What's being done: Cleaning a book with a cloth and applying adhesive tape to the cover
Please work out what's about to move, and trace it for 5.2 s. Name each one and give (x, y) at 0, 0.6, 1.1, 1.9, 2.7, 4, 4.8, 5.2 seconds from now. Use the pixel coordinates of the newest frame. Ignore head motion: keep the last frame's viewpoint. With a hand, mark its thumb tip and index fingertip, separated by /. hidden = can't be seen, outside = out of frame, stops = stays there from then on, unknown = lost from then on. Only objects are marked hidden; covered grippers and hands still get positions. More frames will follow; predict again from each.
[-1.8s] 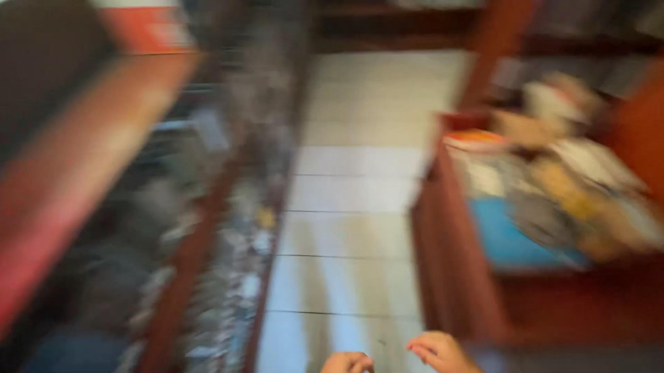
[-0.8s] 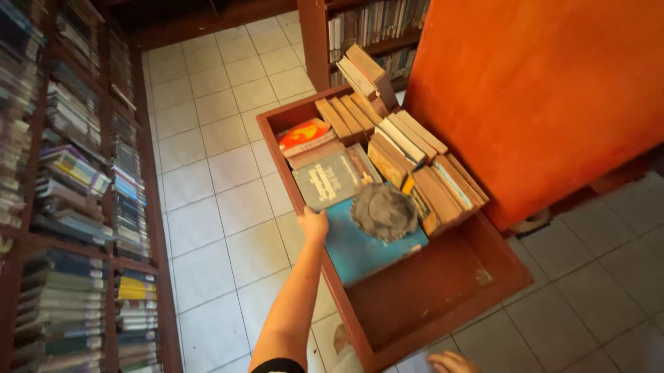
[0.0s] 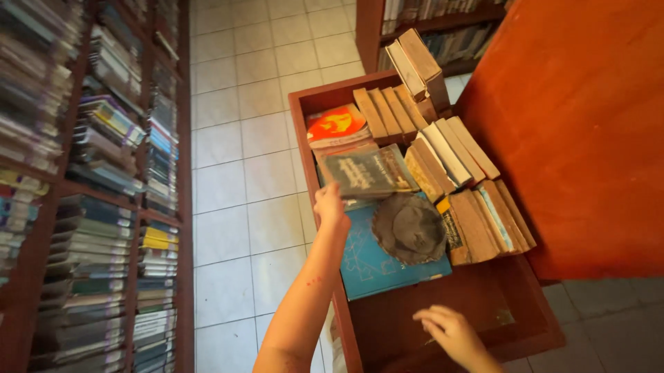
blue Marketing Management book: (391, 247) (391, 247) (394, 245) (395, 273) (372, 287) (365, 288) (354, 304) (342, 308)
round gray striped cloth: (409, 228) (405, 230) (442, 308) (457, 331) (469, 280) (308, 265) (311, 256) (305, 337)
left hand: (336, 184)/(330, 189) (340, 211)/(324, 198) (356, 229)/(346, 204) (391, 308)/(412, 284) (354, 319)/(378, 305) (305, 312)/(300, 300) (284, 325)/(301, 306) (265, 369)/(288, 347)
right hand: (424, 323)/(414, 319) (413, 259)/(406, 241) (454, 316)/(445, 297) (471, 322)/(457, 303) (492, 273)/(476, 265) (301, 292)/(289, 272) (292, 296)/(283, 270) (317, 370)/(289, 363)

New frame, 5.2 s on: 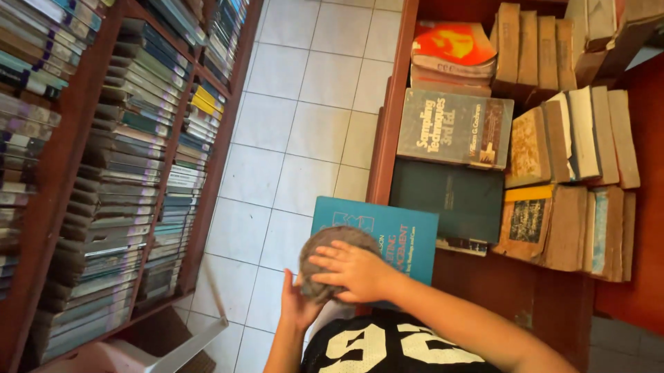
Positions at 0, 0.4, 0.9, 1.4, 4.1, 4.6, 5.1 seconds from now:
blue Marketing Management book: (373, 247) (390, 265) (416, 235) (419, 232) (425, 245) stops
round gray striped cloth: (338, 261) (387, 229) (374, 207) (438, 207) (455, 204) (456, 193) (468, 246)
left hand: (287, 270)/(313, 259) (326, 260)/(351, 264) (366, 248)/(358, 244) (374, 247)/(363, 246) unknown
right hand: (339, 295)/(316, 278) (359, 252)/(353, 225) (353, 227)/(344, 203) (411, 225)/(408, 202) (424, 215)/(424, 196) (426, 199)/(428, 177) (439, 247)/(443, 224)

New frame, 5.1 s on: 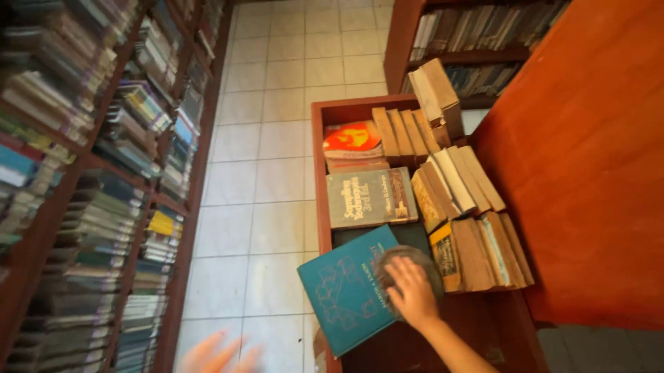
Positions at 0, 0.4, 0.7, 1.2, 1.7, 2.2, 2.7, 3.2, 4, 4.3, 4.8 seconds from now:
blue Marketing Management book: (359, 289) (360, 285) (359, 287) (370, 260) (360, 252) (349, 239) (350, 243) (333, 278) (331, 263) (323, 272) (325, 267)
round gray striped cloth: (408, 279) (368, 311) (411, 284) (358, 289) (391, 213) (317, 251) (385, 205) (337, 223) (303, 300) (360, 237) (382, 251)
left hand: (257, 344)/(262, 325) (324, 322)/(336, 310) (323, 308)/(336, 299) (334, 312)/(329, 285) (334, 284)/(323, 257) (333, 276)/(319, 258) (335, 279)/(316, 257) (300, 285)/(298, 279) (265, 294)/(292, 287) stops
right hand: (385, 287)/(382, 265) (356, 339)/(344, 315) (402, 286)/(398, 269) (341, 317)/(331, 296) (374, 218)/(364, 210) (293, 285)/(285, 271) (381, 199)/(374, 189) (328, 235)/(317, 221) (301, 331)/(278, 312) (345, 260)/(335, 236) (368, 277)/(356, 258)

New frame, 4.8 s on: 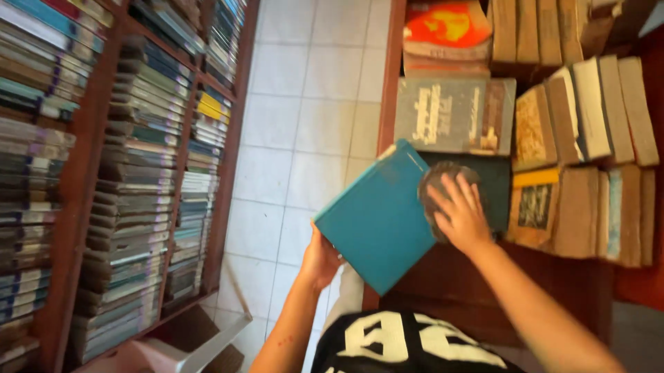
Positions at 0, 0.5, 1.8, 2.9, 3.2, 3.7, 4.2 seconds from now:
blue Marketing Management book: (386, 216) (384, 217) (387, 226) (519, 226) (462, 213) (401, 223) (351, 226)
round gray striped cloth: (453, 198) (448, 215) (461, 248) (597, 222) (619, 205) (494, 173) (412, 197)
left hand: (312, 220)/(341, 216) (312, 219)/(341, 216) (350, 227)/(332, 216) (466, 232)/(453, 182) (419, 233)/(392, 199) (381, 245)/(345, 222) (327, 255)/(295, 230)
right hand: (428, 223)/(418, 200) (436, 238)/(417, 216) (463, 259)/(449, 237) outside/(608, 202) (550, 227)/(511, 156) (508, 177)/(507, 149) (436, 206)/(428, 191)

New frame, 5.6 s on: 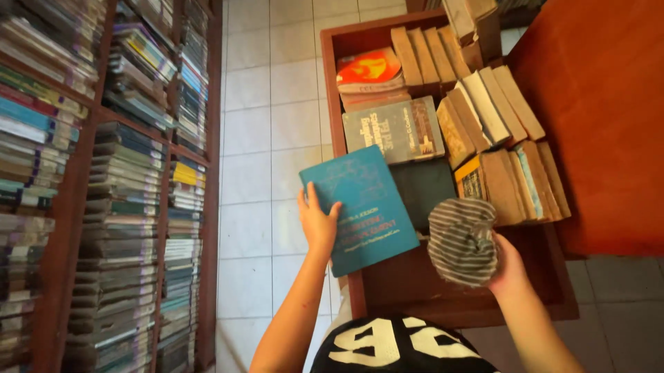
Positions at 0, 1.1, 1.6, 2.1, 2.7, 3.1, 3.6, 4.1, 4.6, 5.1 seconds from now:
blue Marketing Management book: (359, 209) (363, 205) (344, 217) (341, 220) (339, 224) (340, 217) (344, 218) (344, 218) (371, 209) (371, 209)
round gray striped cloth: (463, 241) (494, 199) (384, 182) (269, 229) (263, 148) (257, 177) (313, 177) (258, 159) (456, 203) (453, 223)
left hand: (339, 204)/(308, 185) (386, 266)/(375, 238) (313, 278)/(300, 268) (321, 276)/(314, 269) (311, 273)/(314, 269) (318, 274)/(318, 267) (329, 285)/(333, 280) (326, 280)/(324, 266) (389, 276)/(375, 234) (359, 263)/(360, 248)
right hand: (486, 223)/(473, 228) (523, 194)/(508, 190) (393, 196)/(382, 192) (247, 292)/(263, 276) (238, 184)/(250, 181) (233, 155)/(252, 159) (290, 164)/(304, 170) (243, 134)/(257, 146) (435, 168)/(434, 177) (453, 198)/(446, 195)

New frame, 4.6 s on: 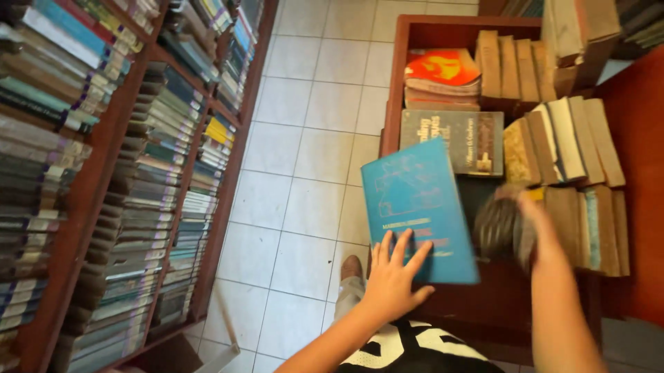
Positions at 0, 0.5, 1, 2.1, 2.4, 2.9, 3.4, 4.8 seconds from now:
round gray striped cloth: (505, 228) (495, 247) (485, 140) stops
left hand: (427, 289)/(423, 242) (394, 266)/(398, 252) (383, 272)/(366, 242) (512, 305)/(513, 314) outside outside outside outside
right hand: (500, 188)/(494, 196) (509, 223)/(500, 218) (472, 163)/(478, 141) outside outside outside outside outside

